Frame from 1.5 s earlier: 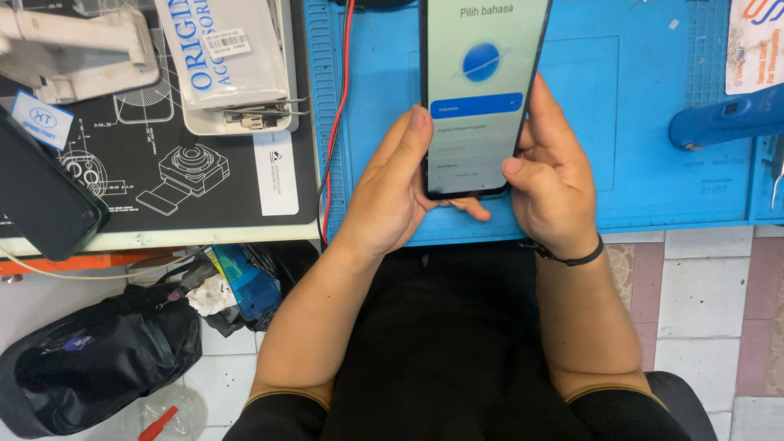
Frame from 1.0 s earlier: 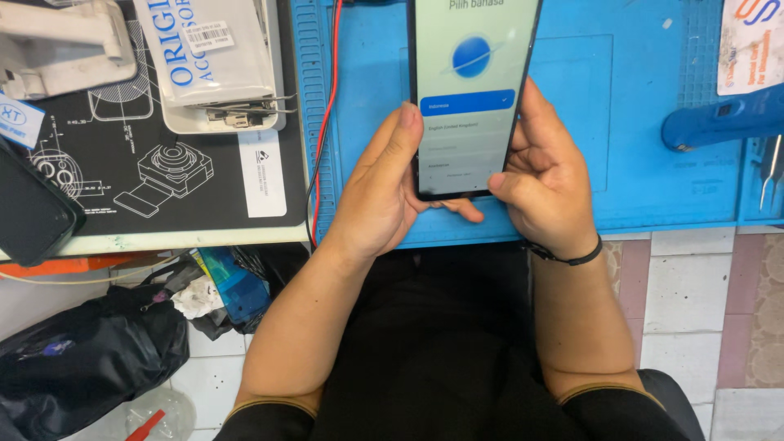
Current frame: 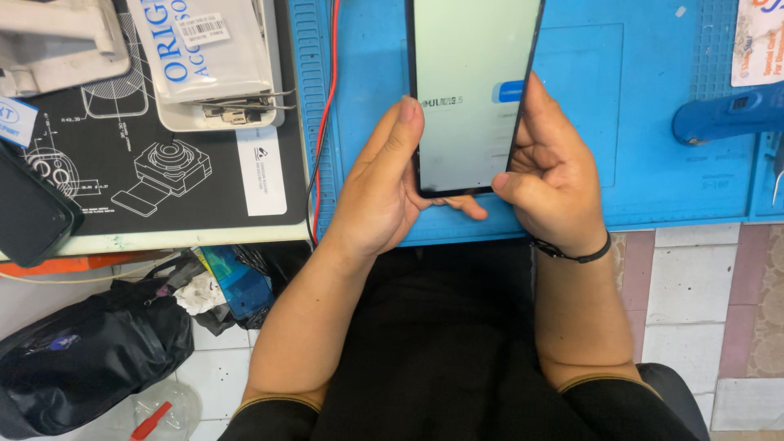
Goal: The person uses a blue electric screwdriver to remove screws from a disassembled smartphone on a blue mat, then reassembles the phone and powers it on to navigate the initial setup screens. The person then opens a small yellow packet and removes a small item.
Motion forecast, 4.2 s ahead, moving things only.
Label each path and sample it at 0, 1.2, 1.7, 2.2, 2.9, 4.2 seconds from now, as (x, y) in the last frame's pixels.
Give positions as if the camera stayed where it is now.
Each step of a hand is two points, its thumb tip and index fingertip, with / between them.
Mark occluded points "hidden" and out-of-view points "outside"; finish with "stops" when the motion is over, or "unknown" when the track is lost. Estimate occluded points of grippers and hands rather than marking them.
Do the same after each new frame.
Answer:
blue smartphone: (470, 88) (465, 87) (470, 83) (470, 86) (466, 78) (454, 79)
right hand: (502, 180)/(514, 67) (489, 171)/(497, 78) (494, 183)/(496, 68) (495, 189)/(500, 77) (493, 181)/(495, 68) (483, 179)/(487, 72)

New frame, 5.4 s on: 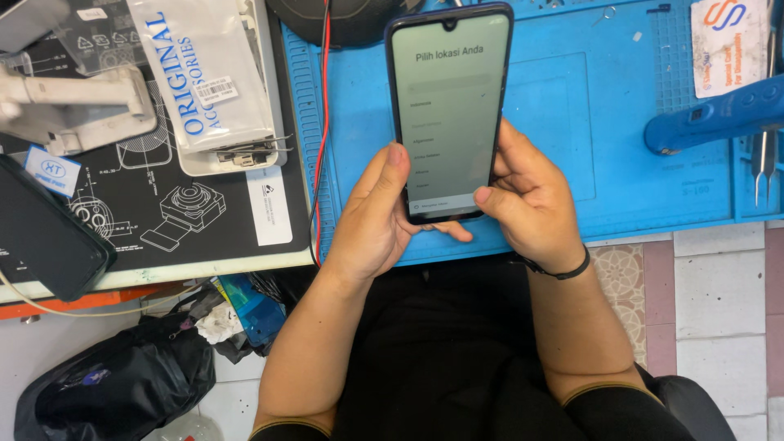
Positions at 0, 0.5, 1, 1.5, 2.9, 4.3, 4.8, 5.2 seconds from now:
right hand: (479, 195)/(475, 106) (475, 188)/(479, 101) (466, 177)/(486, 84) (467, 178)/(487, 88) (491, 159)/(479, 101) (491, 157)/(474, 116) stops

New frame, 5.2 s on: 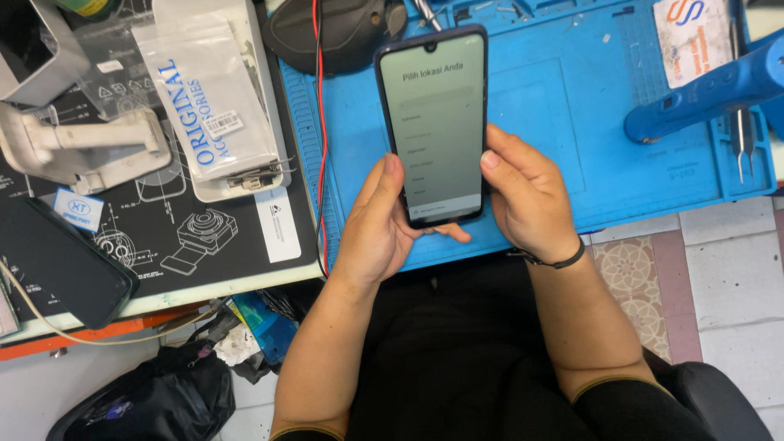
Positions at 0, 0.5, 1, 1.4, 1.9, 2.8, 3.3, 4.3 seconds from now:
blue smartphone: (437, 126) (444, 128) (444, 130) (444, 129) (444, 130) (451, 124) (448, 128) (455, 127)
left hand: (386, 156)/(433, 157) (391, 152)/(442, 148) (393, 151)/(444, 147) (392, 151)/(443, 147) (391, 151)/(444, 147) (397, 153)/(447, 148) (394, 144)/(443, 128) (399, 144)/(451, 133)
right hand: (487, 157)/(466, 120) (496, 151)/(476, 112) (496, 151)/(477, 111) (496, 151)/(476, 113) (496, 155)/(477, 116) (493, 167)/(480, 118) (431, 197)/(476, 97) (452, 179)/(473, 116)

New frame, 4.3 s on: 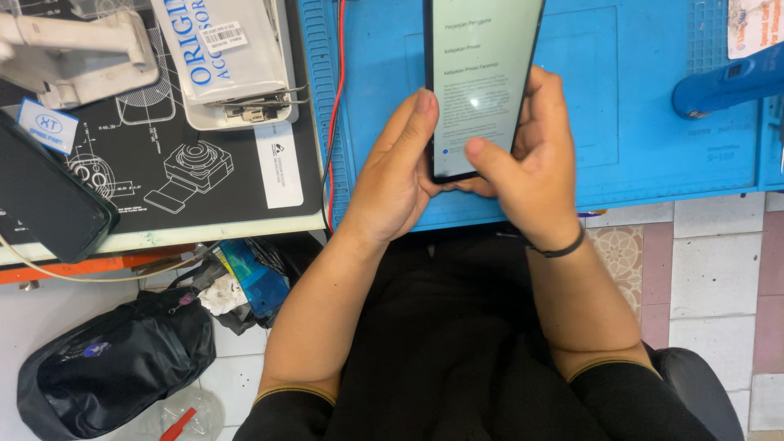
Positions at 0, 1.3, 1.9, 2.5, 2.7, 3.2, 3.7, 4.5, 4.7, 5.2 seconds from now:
left hand: (418, 93)/(473, 89) (411, 101)/(471, 103) (412, 100)/(471, 107) (412, 102)/(470, 109) (412, 101)/(473, 110) (412, 102)/(472, 103) (413, 100)/(470, 101) stops
right hand: (469, 140)/(500, 72) (492, 168)/(501, 71) (499, 175)/(504, 74) (498, 174)/(503, 74) (499, 175)/(505, 75) (500, 174)/(504, 74) (500, 174)/(506, 72) (467, 162)/(500, 80) stops

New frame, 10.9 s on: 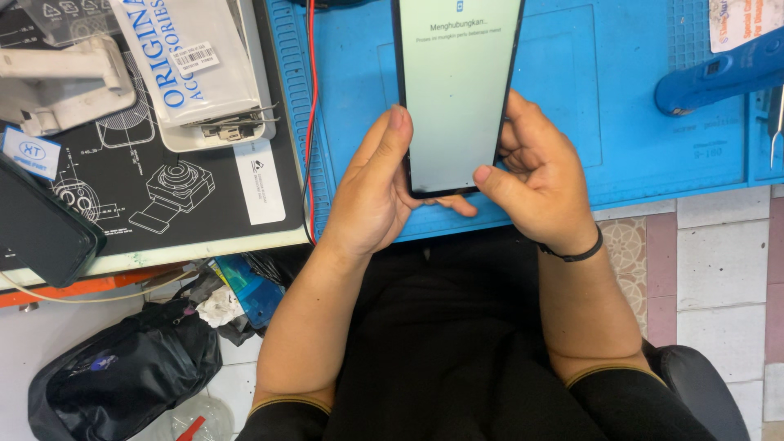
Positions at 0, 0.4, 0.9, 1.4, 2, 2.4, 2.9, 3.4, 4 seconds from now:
blue smartphone: (454, 89) (455, 89) (454, 86) (463, 77) (453, 79) (449, 81) (470, 108) (444, 127) (469, 102)
left hand: (393, 110)/(452, 109) (393, 111)/(452, 110) (393, 108)/(452, 106) (397, 99)/(457, 101) (393, 103)/(451, 102) (393, 104)/(451, 102) (451, 177)/(464, 120) (430, 187)/(435, 132) (406, 157)/(402, 96)
right hand: (477, 168)/(482, 82) (476, 167)/(483, 81) (474, 168)/(483, 80) (477, 159)/(485, 77) (471, 161)/(482, 75) (465, 157)/(484, 68) (442, 202)/(487, 71) (433, 217)/(453, 89) (471, 158)/(446, 99)

